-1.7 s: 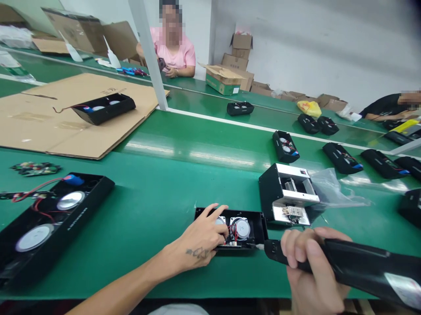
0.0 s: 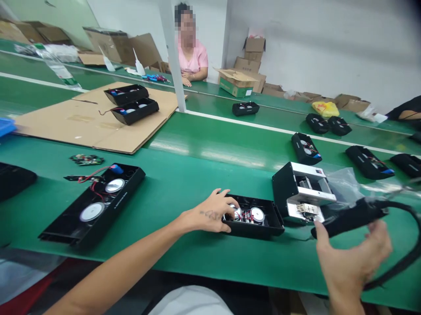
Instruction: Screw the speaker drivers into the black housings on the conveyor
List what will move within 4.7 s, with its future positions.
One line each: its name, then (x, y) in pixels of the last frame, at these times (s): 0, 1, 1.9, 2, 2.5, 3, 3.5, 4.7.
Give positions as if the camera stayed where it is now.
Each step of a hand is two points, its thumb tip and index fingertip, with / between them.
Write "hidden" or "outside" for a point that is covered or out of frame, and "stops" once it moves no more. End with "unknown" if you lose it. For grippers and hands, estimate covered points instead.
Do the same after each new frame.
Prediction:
black electric screwdriver: (349, 219) (337, 212) (336, 208) (338, 213) (388, 210) (365, 232) (296, 214) (337, 224)
left hand: (229, 234)/(231, 225) (233, 222)/(231, 213) (228, 238)/(228, 234) (228, 238)/(228, 233) (232, 234)/(231, 231) (232, 238)/(232, 232) (231, 237)/(238, 233) (239, 240)/(239, 238)
right hand: (310, 218)/(358, 212) (236, 218)/(239, 210) (312, 212)/(331, 214) (313, 210)/(326, 215) (346, 191)/(364, 199) (312, 221)/(323, 208) (255, 208)/(267, 200) (290, 215)/(299, 204)

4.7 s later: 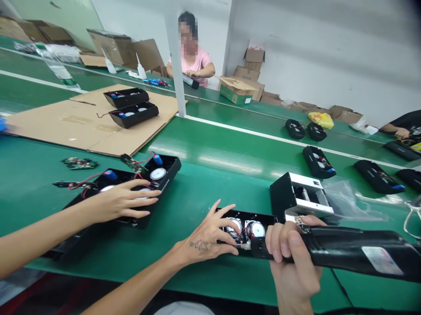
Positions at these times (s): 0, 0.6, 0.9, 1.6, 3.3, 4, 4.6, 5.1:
black electric screwdriver: (342, 248) (326, 253) (336, 256) (333, 255) (348, 253) (306, 218) (358, 237) (342, 224)
black speaker housing: (246, 234) (246, 232) (244, 231) (245, 232) (246, 230) (247, 229) (242, 213) (242, 142)
left hand: (238, 255)/(237, 251) (241, 249)/(239, 250) (238, 249)/(237, 249) (241, 251)/(238, 247) (233, 249)/(231, 244) (231, 250)/(231, 243) (224, 199)/(225, 201) (246, 138)/(241, 136)
right hand: (292, 232)/(301, 222) (274, 234)/(287, 227) (284, 235)/(297, 227) (278, 236)/(291, 228) (287, 224)/(304, 219) (275, 204)/(284, 208) (331, 231)/(342, 228) unknown

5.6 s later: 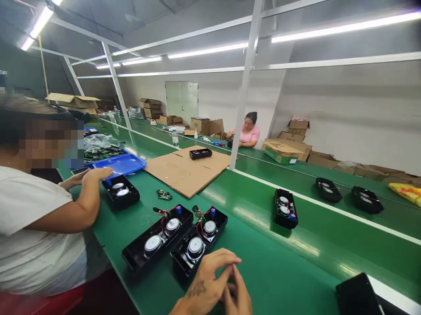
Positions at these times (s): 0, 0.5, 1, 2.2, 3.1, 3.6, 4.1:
black speaker housing: (200, 242) (241, 299) outside outside outside outside outside
left hand: (234, 268)/(243, 267) (208, 250)/(213, 245) (255, 292)/(260, 306) outside outside outside outside

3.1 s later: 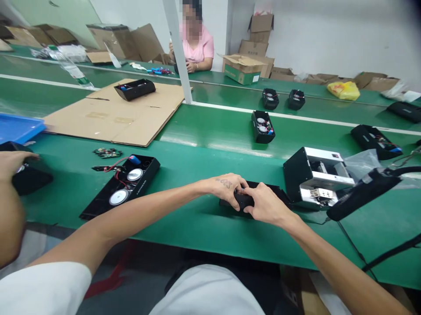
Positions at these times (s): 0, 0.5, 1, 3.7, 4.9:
black electric screwdriver: (362, 193) (362, 193) (362, 193) hidden (372, 208)
left hand: (238, 211)/(235, 203) (239, 210)/(235, 202) (239, 221)/(239, 216) (247, 223)/(244, 216) (254, 225)/(251, 219)
right hand: (248, 209)/(241, 198) (244, 207)/(241, 198) (348, 197)/(376, 197) unknown

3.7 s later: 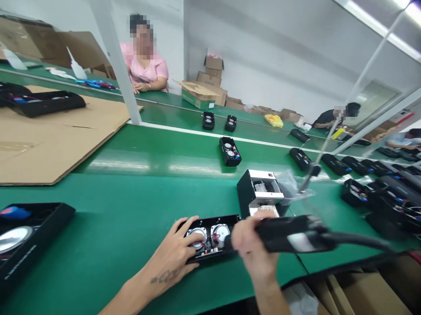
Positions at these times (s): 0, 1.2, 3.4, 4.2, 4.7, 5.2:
black electric screwdriver: hidden (283, 233) hidden hidden (276, 216) (276, 216)
black speaker housing: (210, 239) (209, 239) (148, 144) stops
black speaker housing: (16, 249) (16, 249) (16, 249) (154, 229) (198, 239) (203, 237)
left hand: (203, 264)/(199, 256) (211, 263)/(207, 257) (163, 178)/(166, 174) (129, 229)/(145, 220) (172, 229)/(175, 212) (179, 229)/(181, 237)

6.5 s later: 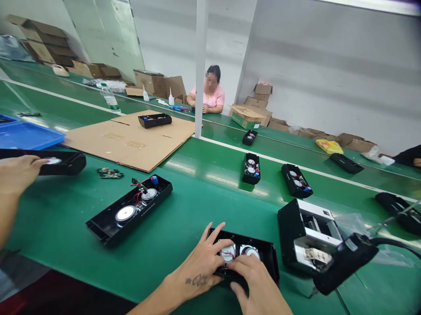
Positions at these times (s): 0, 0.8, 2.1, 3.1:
black electric screwdriver: (345, 263) (345, 263) (345, 261) (353, 272)
black speaker housing: (241, 256) (241, 242) (242, 256) (245, 251)
left hand: (222, 279)/(225, 268) (230, 255)/(222, 239) (222, 276)/(221, 267) (229, 270)/(226, 263)
right hand: (239, 275)/(224, 267) (236, 253)/(231, 244) (327, 258)/(354, 259) (302, 252)/(318, 235)

